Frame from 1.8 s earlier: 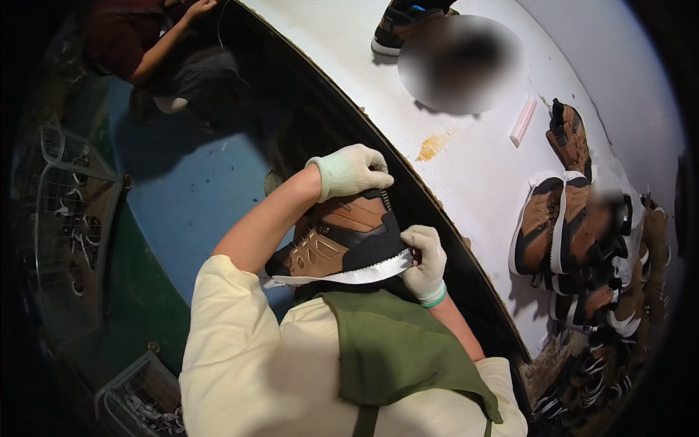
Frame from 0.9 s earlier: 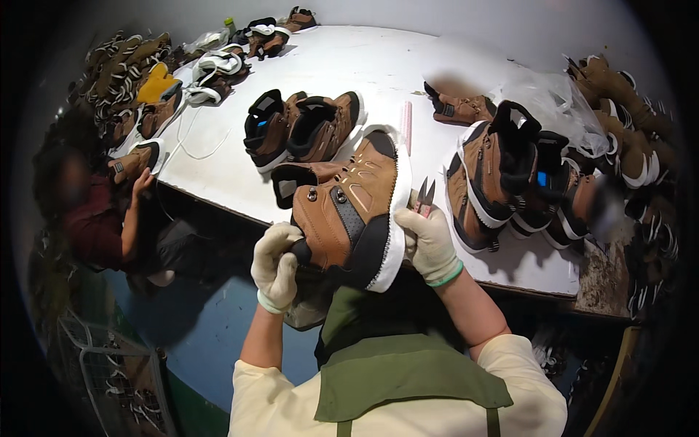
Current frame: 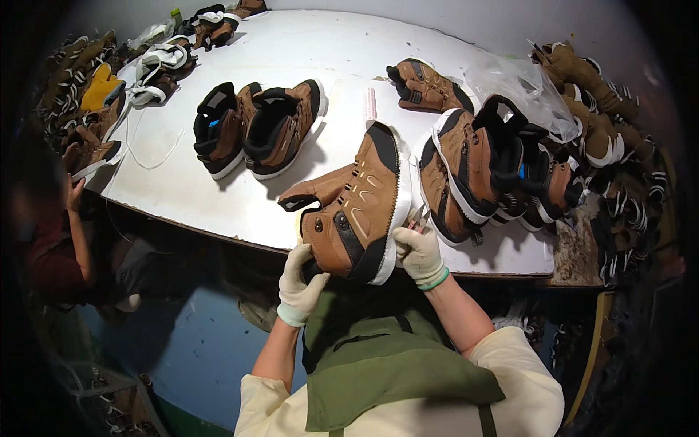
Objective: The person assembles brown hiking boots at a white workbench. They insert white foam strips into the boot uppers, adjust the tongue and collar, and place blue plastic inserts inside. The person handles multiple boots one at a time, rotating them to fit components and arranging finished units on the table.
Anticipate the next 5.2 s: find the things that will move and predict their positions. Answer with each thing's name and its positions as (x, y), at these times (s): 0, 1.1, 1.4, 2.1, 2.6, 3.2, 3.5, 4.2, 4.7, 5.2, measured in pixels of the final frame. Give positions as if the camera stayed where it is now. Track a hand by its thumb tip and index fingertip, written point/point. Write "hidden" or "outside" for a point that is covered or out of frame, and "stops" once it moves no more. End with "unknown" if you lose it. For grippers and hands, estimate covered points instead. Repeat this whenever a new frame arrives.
brown hiking boot upper: (355, 210) (357, 205) (352, 202) (365, 193) (385, 203) (385, 211) (386, 211) (385, 214) (384, 212) (379, 214)
small thread snips: (417, 222) (412, 225) (409, 218) (395, 203) (450, 195) (460, 227) (461, 230) (458, 238) (456, 239) (441, 248)
left hand: (323, 278)/(306, 245) (321, 279)/(312, 258) (332, 273)/(334, 249) (396, 266)/(398, 246) (352, 240)/(334, 221) (348, 239)/(362, 227) (349, 242)/(362, 228) (351, 243)/(364, 227) (349, 241)/(363, 229) (337, 243)/(355, 230)
right hand: (395, 228)/(402, 228) (394, 232)/(396, 227) (390, 222)/(389, 216) (380, 209)/(397, 186) (430, 208)/(432, 205) (435, 233)/(435, 217) (437, 236)/(435, 219) (436, 239)/(432, 218) (435, 240)/(433, 218) (420, 248)/(421, 227)

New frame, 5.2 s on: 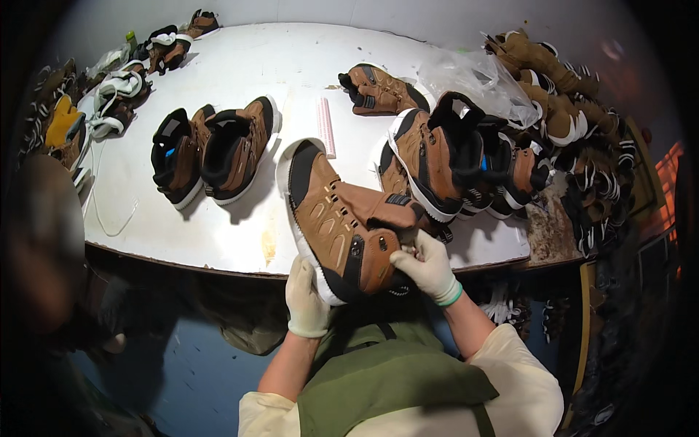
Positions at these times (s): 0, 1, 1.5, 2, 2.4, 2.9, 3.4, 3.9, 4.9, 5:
brown hiking boot upper: (341, 226) (333, 204) (365, 193) (362, 201) stops
brown hiking boot upper: (382, 92) (382, 92) (382, 92) (382, 92) (385, 90) outside (232, 260) (251, 293) (257, 297) (257, 297)
small thread snips: (410, 250) hidden hidden (460, 216) (456, 215) (406, 240) (355, 263) (309, 281) (315, 286) (314, 289)
left hand: (304, 260)/(321, 244) (287, 223)/(280, 201) (336, 221)/(337, 203) (340, 115)/(323, 106) (364, 93)/(362, 92) (220, 19)/(251, 11) (184, 333)/(191, 309) (189, 352)/(205, 346) (228, 341)/(219, 330) (230, 341)/(221, 331)
right hand: (388, 254)/(386, 233) (453, 199)/(473, 173) (450, 192)/(458, 175) (445, 201)/(456, 183) (442, 201)/(453, 185) (467, 192)/(479, 171) (285, 312)/(291, 252) (290, 306)/(280, 296) (302, 315)/(279, 294) (302, 315)/(286, 303)

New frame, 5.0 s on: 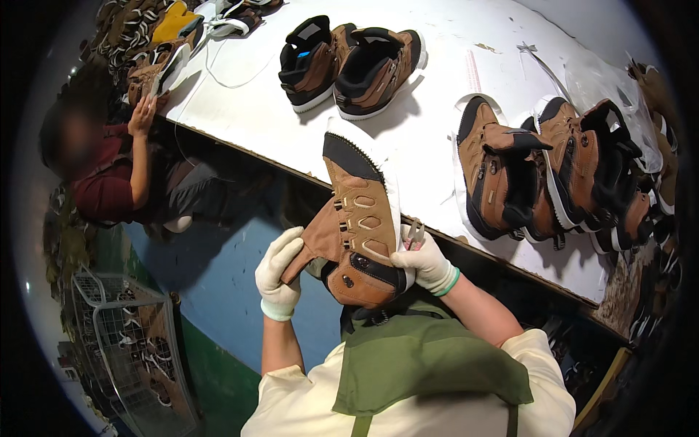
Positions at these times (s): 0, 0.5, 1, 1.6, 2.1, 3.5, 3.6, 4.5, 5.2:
brown hiking boot upper: (356, 222) (359, 222) (381, 223) (395, 240) (394, 238) (405, 218) (406, 218) (404, 209) (421, 220)
small thread snips: (414, 236) (406, 242) (421, 246) (438, 249) hidden (448, 249) (450, 249) (402, 217) (417, 218)
left hand: (304, 256)/(301, 242) (305, 258)/(301, 244) (335, 280)/(332, 247) (377, 239)/(377, 221) (365, 234)/(364, 225) (372, 227)/(373, 218) (376, 227)/(375, 215) (374, 228)/(375, 209) (392, 229)/(384, 212)
right hand: (390, 257)/(379, 239) (383, 250)/(385, 247) (409, 237)/(408, 247) (417, 247)/(417, 254) (414, 246)/(415, 254) (428, 245)/(435, 244) (432, 246)/(439, 241) (404, 232)/(410, 205) (418, 229)/(424, 210)

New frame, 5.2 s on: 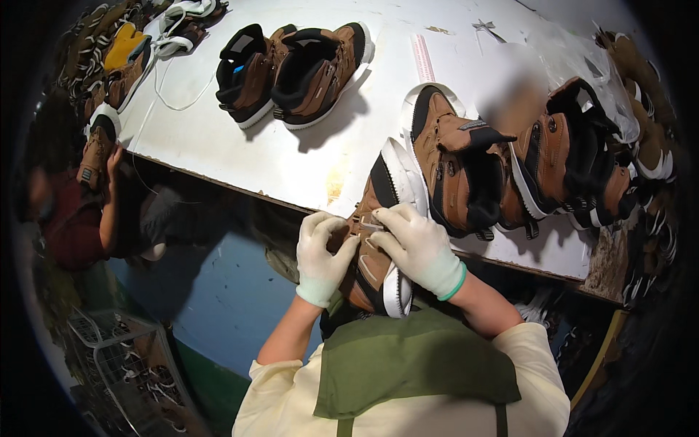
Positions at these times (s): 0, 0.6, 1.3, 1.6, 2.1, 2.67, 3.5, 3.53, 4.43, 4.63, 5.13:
brown hiking boot upper: (375, 232) (382, 230) (381, 225) (382, 224) (370, 237) (377, 242) (352, 215) (352, 214) (338, 190) (337, 180) (348, 150)
small thread snips: (374, 226) (370, 230) (363, 228) (364, 228) (390, 213) (415, 272) (413, 207) (412, 207) hidden hidden hidden
left hand: (352, 238)/(340, 223) (356, 228)/(353, 221) (354, 227)/(350, 223) (355, 227)/(351, 223) (262, 240)/(272, 254) (334, 272)/(351, 259) (311, 244)/(321, 209) (310, 243)/(320, 207) (261, 224)/(280, 204) (310, 228)/(352, 214) (301, 214)/(321, 207)
right hand: (375, 238)/(380, 217) (386, 238)/(378, 216) (376, 237)/(373, 224) (377, 236)/(372, 223) (386, 221)/(392, 199) (391, 282)/(409, 256) (394, 216)/(407, 207) (393, 216)/(407, 208) (397, 168)/(396, 179) (399, 162)/(406, 177) (400, 171)/(403, 183)

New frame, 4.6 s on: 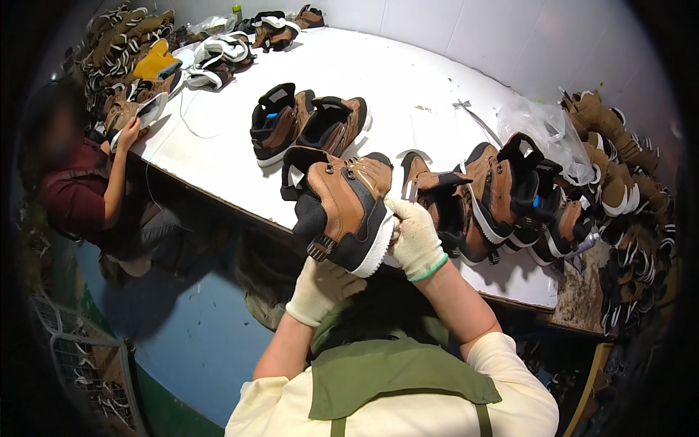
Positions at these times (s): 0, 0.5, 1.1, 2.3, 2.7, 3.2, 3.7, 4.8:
brown hiking boot upper: (341, 210) (353, 185) (372, 199) (380, 215) (385, 200) (381, 201) (379, 200) (393, 222)
small thread snips: hidden hidden hidden (453, 232) (458, 193) (453, 185) (445, 181) (475, 228)
left hand: (314, 246)/(347, 242) (312, 229)/(329, 224) (326, 216)/(343, 205) (341, 221)/(359, 209) (331, 195)/(363, 186) (326, 199)/(362, 189) (319, 211)/(354, 202) (366, 240)/(372, 226)
right hand: (387, 198)/(392, 208) (387, 207)/(390, 213) (389, 226)/(385, 227) (423, 232)/(430, 209) (417, 199)/(420, 180) (409, 196)/(413, 180) (405, 194)/(406, 180) (450, 234)/(449, 225)

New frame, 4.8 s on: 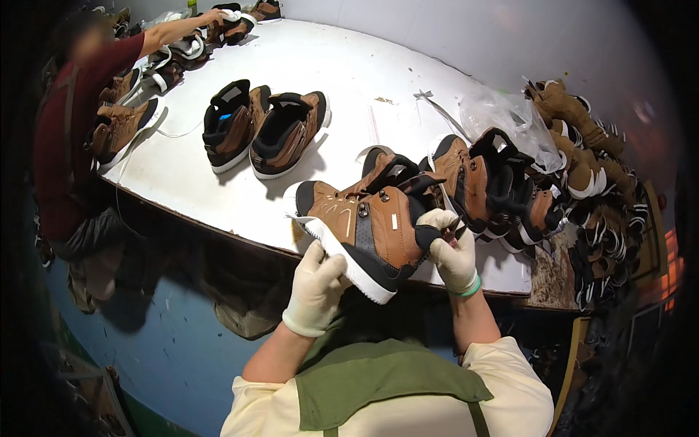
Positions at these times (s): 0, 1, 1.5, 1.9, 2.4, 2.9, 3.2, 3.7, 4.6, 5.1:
brown hiking boot upper: (366, 229) (343, 221) (339, 216) (333, 219) (333, 219) (329, 221) (328, 222) (325, 229) (333, 238) (340, 243)
small thread snips: (453, 229) (426, 267) (422, 277) (406, 286) (403, 286) (395, 295) (393, 295) (401, 284) (405, 294) (409, 298)
left hand: (338, 252)/(342, 234) (350, 288)/(336, 247) (335, 279)/(326, 235) (325, 264)/(318, 233) (326, 263)/(320, 243) (306, 245)/(305, 249) (298, 249)/(292, 249) (291, 255)/(293, 235) (312, 271)/(301, 246) (308, 277)/(304, 241)
right hand: (428, 238)/(424, 227) (401, 275)/(411, 254) (388, 282)/(409, 270) (373, 287)/(395, 279) (372, 287)/(391, 278) (362, 300)/(386, 281) (361, 302)/(386, 283) (369, 283)/(384, 272) (367, 293)/(390, 281) (370, 305)/(393, 287)

